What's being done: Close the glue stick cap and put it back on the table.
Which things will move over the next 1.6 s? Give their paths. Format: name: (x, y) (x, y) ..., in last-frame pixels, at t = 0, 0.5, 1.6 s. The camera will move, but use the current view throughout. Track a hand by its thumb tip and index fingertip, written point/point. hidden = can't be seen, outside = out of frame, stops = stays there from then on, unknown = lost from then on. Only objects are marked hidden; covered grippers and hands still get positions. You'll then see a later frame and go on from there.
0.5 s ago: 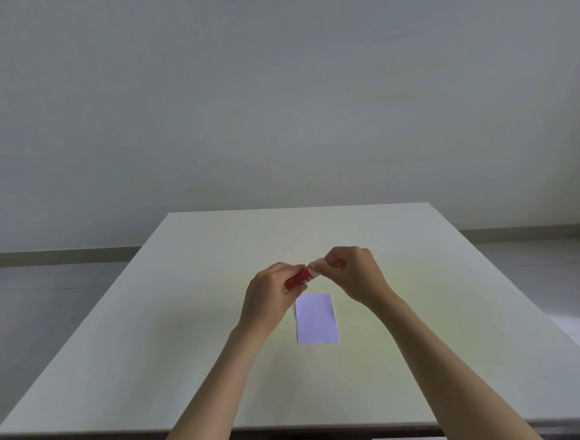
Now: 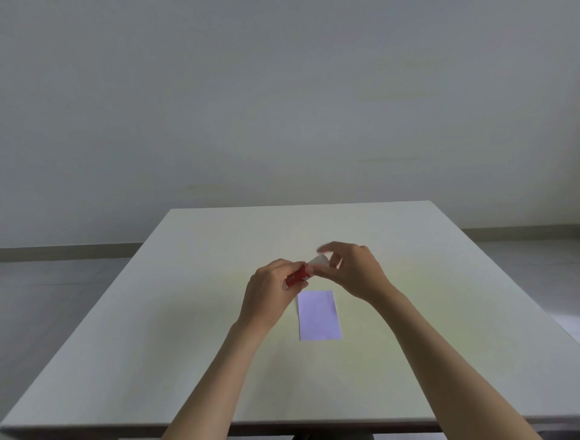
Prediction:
red glue stick with white cap: (304, 271) (280, 248) (273, 266)
left hand: (305, 282)/(308, 268) (283, 257)/(281, 250) (274, 273)/(275, 269)
right hand: (308, 266)/(320, 262) (336, 252)/(338, 251) (361, 277)/(357, 272)

